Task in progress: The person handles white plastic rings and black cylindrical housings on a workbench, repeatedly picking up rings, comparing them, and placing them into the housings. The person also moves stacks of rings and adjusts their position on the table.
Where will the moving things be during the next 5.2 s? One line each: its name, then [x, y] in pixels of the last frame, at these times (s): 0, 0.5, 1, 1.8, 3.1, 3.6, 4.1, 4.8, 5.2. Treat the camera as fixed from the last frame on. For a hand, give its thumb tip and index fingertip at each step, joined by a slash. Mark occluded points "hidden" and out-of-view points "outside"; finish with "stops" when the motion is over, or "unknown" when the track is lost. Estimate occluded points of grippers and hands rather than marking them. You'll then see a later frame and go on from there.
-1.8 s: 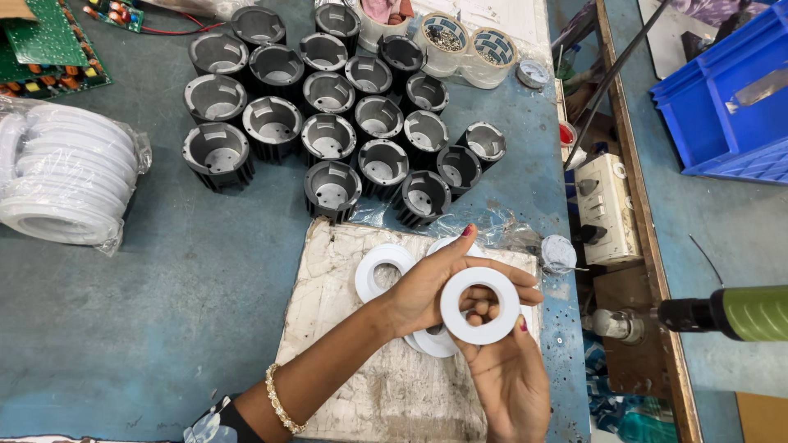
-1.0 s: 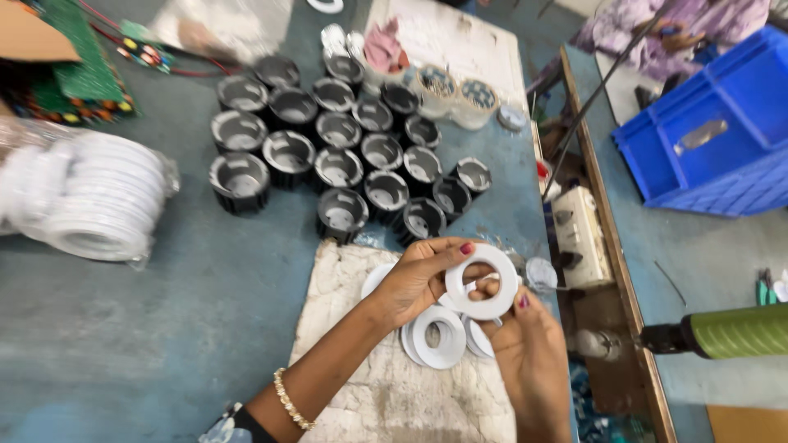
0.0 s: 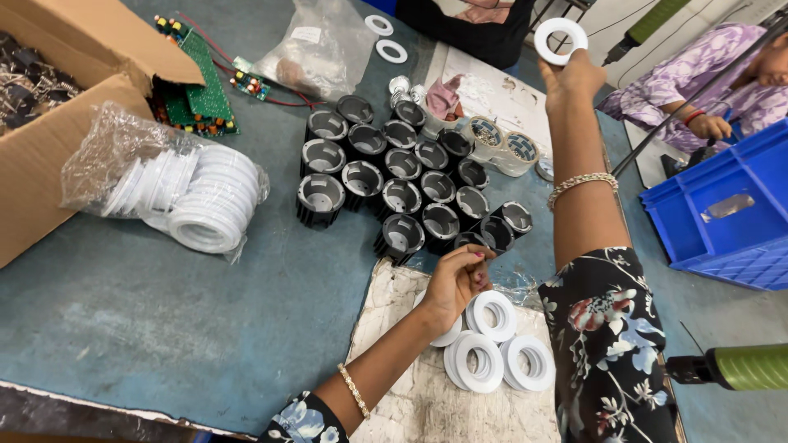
white plastic ring: [560, 41] [545, 52] hidden hidden hidden hidden hidden hidden hidden
white plastic ring: [492, 316] [492, 316] [492, 316] [501, 308] [569, 282] [584, 283] [566, 287] stops
white plastic ring: hidden hidden hidden hidden [491, 310] [505, 268] [512, 264] stops
left hand: [477, 256]/[487, 258] [484, 265]/[498, 269] [482, 261]/[492, 266] [486, 295]/[475, 295] [458, 319]/[485, 319] [495, 268]/[500, 273] [482, 245]/[501, 259] stops
right hand: [578, 46]/[572, 47] [565, 57]/[554, 52] [579, 65]/[560, 73] [507, 306]/[514, 304] [592, 302]/[583, 291] [607, 305]/[597, 295] [593, 305]/[584, 293] [592, 304]/[583, 285] [591, 304]/[582, 284]

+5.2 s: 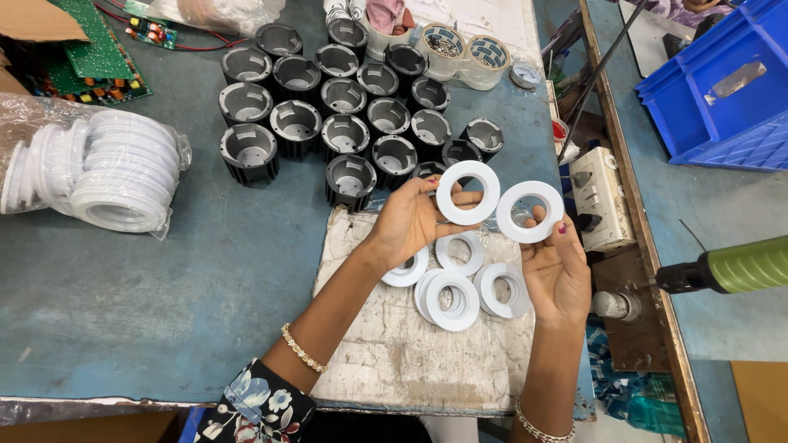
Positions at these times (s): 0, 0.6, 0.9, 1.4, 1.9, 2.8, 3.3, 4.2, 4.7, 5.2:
white plastic ring: [529, 212] [532, 212] [531, 211] [542, 203] [500, 208] [470, 252] stops
stack of white plastic rings: [502, 289] [502, 289] [502, 289] [502, 289] [502, 289] [502, 289] [502, 289] [522, 311] [525, 303] [515, 293]
left hand: [432, 178]/[453, 187] [433, 179]/[452, 189] [434, 180]/[454, 189] [436, 181]/[454, 190] [440, 179]/[470, 190] [452, 215]/[448, 219] [470, 225]/[469, 222] [475, 227]/[477, 228] [509, 260]/[522, 262] [500, 269]/[505, 263]
right hand: [561, 225]/[553, 204] [567, 227]/[554, 205] [567, 228]/[555, 207] [557, 233]/[571, 213] [483, 240]/[504, 224] [447, 274]/[458, 242] [494, 322]/[499, 295] [513, 342]/[524, 323] [555, 320]/[536, 300] [551, 313]/[525, 291]

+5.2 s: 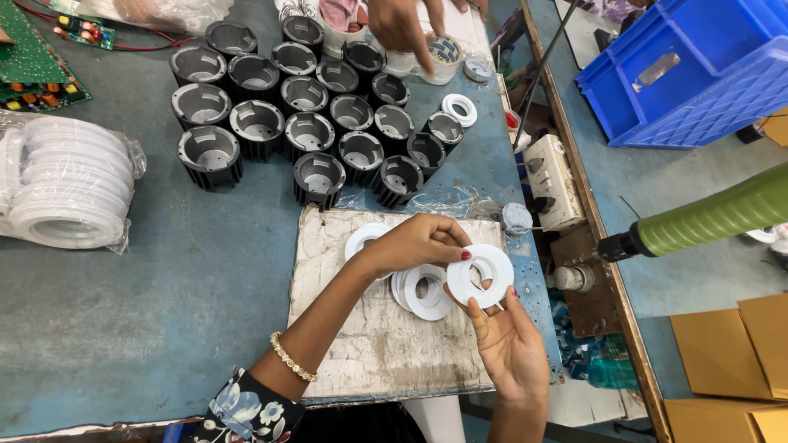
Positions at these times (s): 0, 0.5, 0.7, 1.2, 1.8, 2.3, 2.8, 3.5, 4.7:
white plastic ring: [435, 243] [435, 243] [435, 243] [424, 240] [457, 208] hidden hidden hidden hidden
stack of white plastic rings: [480, 276] [449, 221] [448, 217] [396, 188] [404, 213] [393, 194] [377, 191] [372, 187] [342, 167]
left hand: [465, 255]/[469, 249] [447, 210]/[433, 211] [448, 193]/[441, 196] [403, 169]/[392, 158] [435, 192]/[415, 174] [421, 181]/[400, 163] [407, 174]/[387, 156] [404, 169]/[383, 151] [375, 144]/[352, 127]
right hand: [513, 292]/[489, 274] [541, 283]/[519, 273] [507, 247]/[480, 244] [409, 255]/[423, 239] [465, 217]/[456, 213] [460, 242]/[442, 230] [491, 309]/[466, 292] [431, 303]/[433, 293] [373, 280]/[372, 254]

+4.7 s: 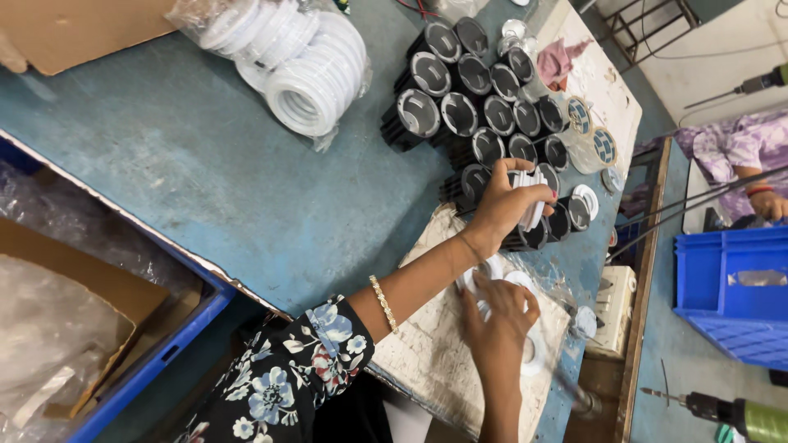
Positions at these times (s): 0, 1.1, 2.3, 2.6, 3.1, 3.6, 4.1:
stack of white plastic rings: [531, 197] [522, 194] [509, 195] stops
white plastic ring: [480, 271] [484, 273] [537, 293] [528, 293] [478, 272] [537, 312] [426, 335]
white plastic ring: hidden hidden [518, 306] [518, 309] [465, 271] stops
left hand: [549, 194]/[530, 167] [540, 188]/[519, 164] [526, 185]/[511, 162] stops
right hand: [463, 295]/[475, 274] [460, 291]/[478, 281] [564, 317]/[553, 299] [559, 316]/[543, 301] [456, 289]/[471, 277] [548, 325]/[562, 302] [421, 363]/[423, 353]

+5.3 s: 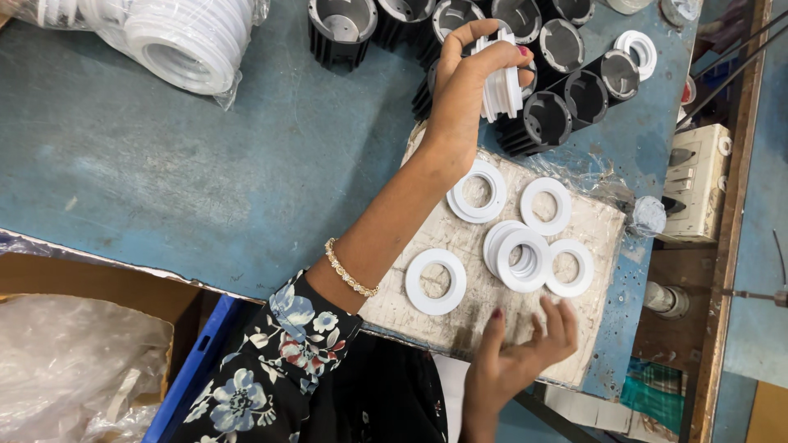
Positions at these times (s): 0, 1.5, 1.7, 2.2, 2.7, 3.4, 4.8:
stack of white plastic rings: [499, 78] [501, 78] [502, 75] [504, 75] [503, 74] [504, 85] outside
white plastic ring: [522, 258] [552, 294] [545, 292] [534, 291] [533, 296] [542, 328] outside
left hand: [514, 56]/[496, 26] [517, 53]/[497, 23] [516, 54]/[496, 21] [519, 51]/[497, 20] [518, 49]/[498, 18] [517, 47]/[510, 20] outside
right hand: [497, 315]/[532, 302] [595, 317]/[568, 297] [590, 315]/[562, 296] [577, 314]/[549, 296] [577, 318]/[551, 300] [591, 353]/[562, 334] outside/[505, 439]

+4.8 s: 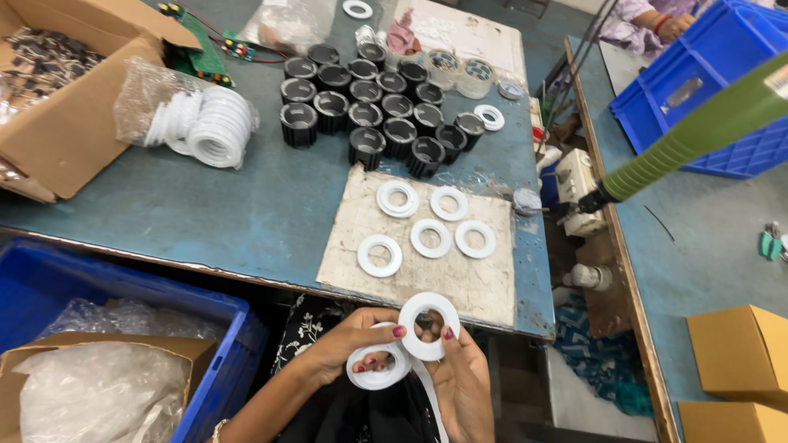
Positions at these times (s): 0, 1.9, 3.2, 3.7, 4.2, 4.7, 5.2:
stack of white plastic rings: [378, 362] [371, 342] [377, 343] [376, 345] [378, 343] [375, 343] [355, 349]
white plastic ring: [428, 326] [403, 315] [426, 330] [421, 325] [422, 324] [418, 325] [399, 331]
left hand: [404, 329]/[412, 336] [383, 318]/[393, 327] [400, 317]/[415, 329] [397, 305]/[410, 322] [396, 303]/[410, 321] [393, 304]/[408, 322] [373, 325]/[382, 333]

